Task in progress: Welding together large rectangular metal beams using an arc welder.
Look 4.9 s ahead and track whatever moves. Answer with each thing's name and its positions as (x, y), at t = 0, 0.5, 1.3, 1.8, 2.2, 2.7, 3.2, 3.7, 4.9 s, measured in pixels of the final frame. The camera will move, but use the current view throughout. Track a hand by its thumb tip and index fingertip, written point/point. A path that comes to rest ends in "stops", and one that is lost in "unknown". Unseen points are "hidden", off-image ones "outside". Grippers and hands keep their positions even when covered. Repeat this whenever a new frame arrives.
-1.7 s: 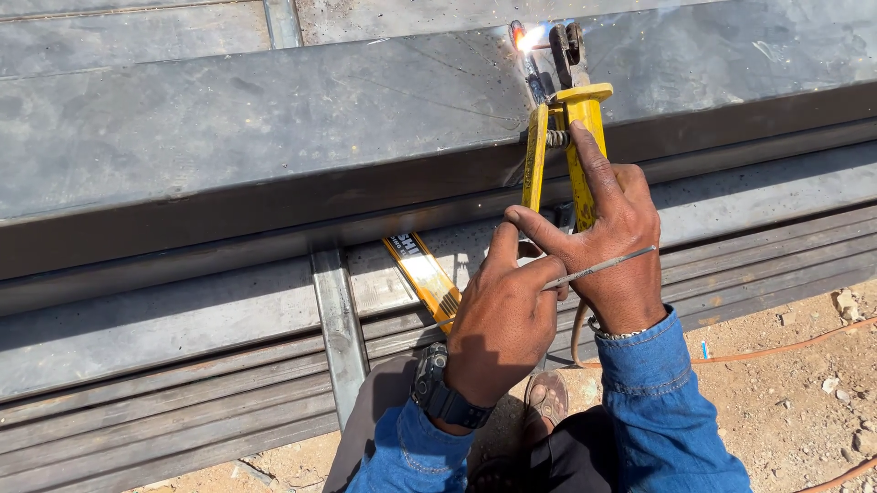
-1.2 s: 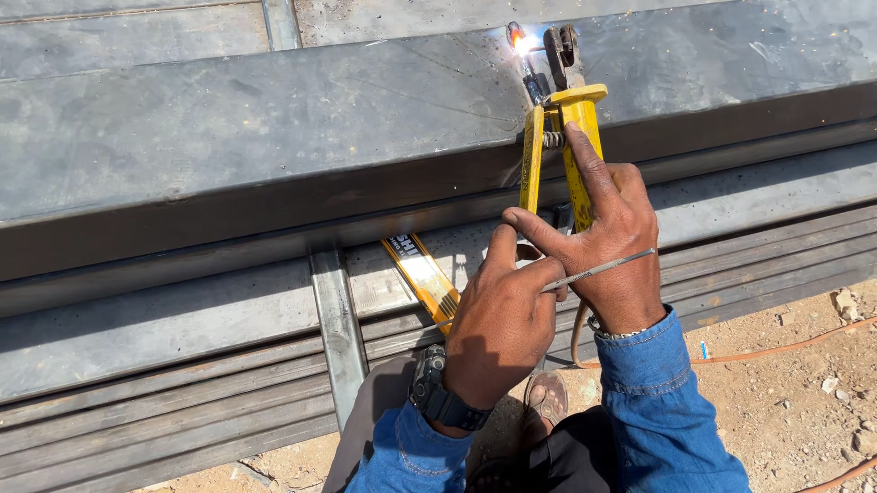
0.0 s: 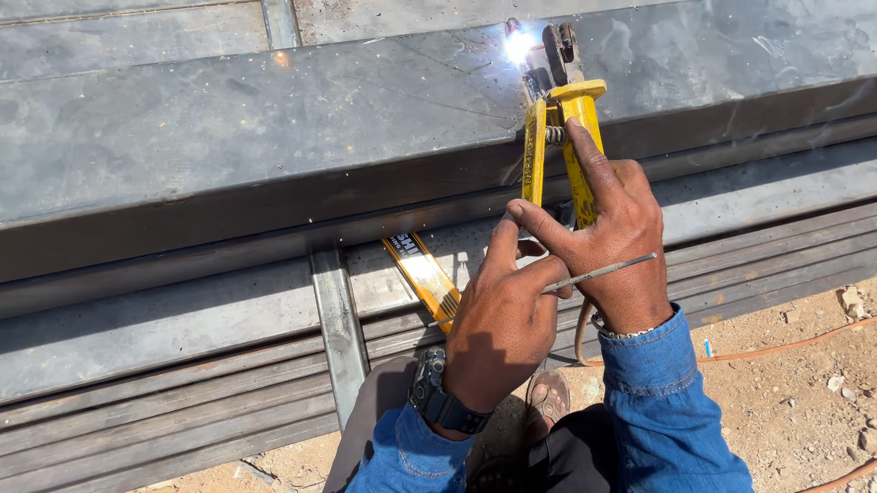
yellow electrode holder: (577, 111) (702, 95) outside outside outside (821, 295) (806, 320) (790, 323) hidden
long welding electrode: (551, 288) (576, 311) (442, 213) (392, 173) (495, 276) (687, 227) (674, 273) (629, 264) (373, 311)
short welding electrode stub: (537, 47) outside hidden hidden hidden hidden hidden hidden hidden
left hand: (544, 293)/(569, 279) (564, 321)/(602, 303) (458, 248)/(469, 253) (418, 234)/(426, 236) (520, 303)/(541, 291) (605, 286)/(631, 252) (708, 346)/(696, 308) (668, 340)/(663, 305) (360, 330)/(320, 317)
right hand: (509, 216)/(575, 121) (689, 188)/(737, 96) outside outside outside (774, 340)/(786, 278) (787, 355)/(754, 293) (757, 345)/(770, 303) unknown

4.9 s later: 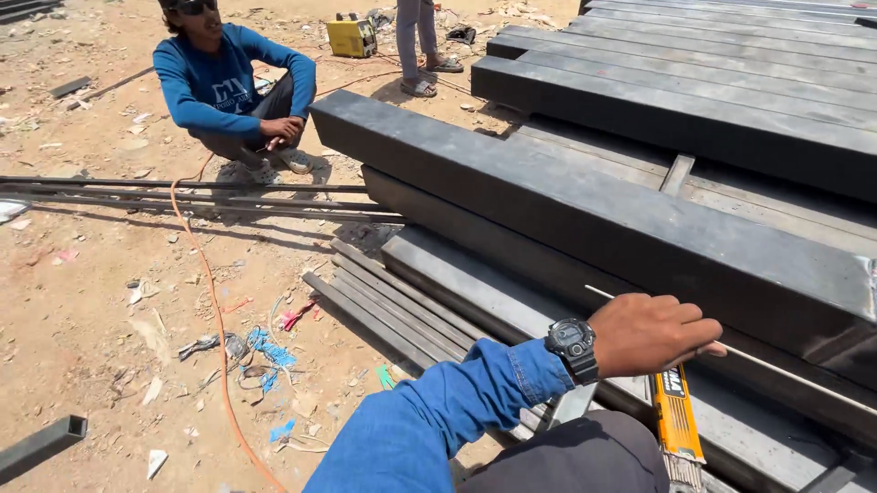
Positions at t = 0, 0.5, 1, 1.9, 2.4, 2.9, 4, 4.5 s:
long welding electrode: (733, 352) (691, 335) (668, 352) outside outside outside outside outside
left hand: (718, 355)/(693, 338) (646, 320)/(614, 310) (628, 320)/(601, 321) (804, 380)/(793, 343) outside outside outside outside

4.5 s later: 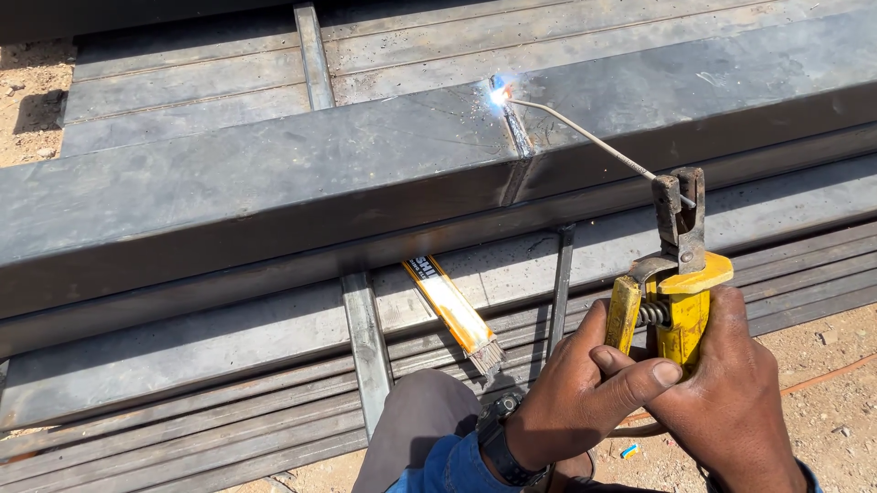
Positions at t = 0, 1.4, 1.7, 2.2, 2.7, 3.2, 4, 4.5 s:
yellow electrode holder: (680, 301) (732, 290) (763, 288) (770, 295) (702, 308) stops
long welding electrode: (598, 141) (633, 124) (643, 127) (670, 142) (613, 138) (613, 146) stops
left hand: (664, 369)/(656, 313) (690, 376)/(669, 322) (671, 370)/(659, 318) (650, 369)/(666, 304) (670, 381)/(671, 308) (680, 375)/(671, 314) stops
right hand: (602, 357)/(690, 295) (683, 333)/(725, 283) (743, 317)/(737, 285) (829, 285)/(739, 275) (620, 350)/(699, 285) (617, 354)/(699, 294) stops

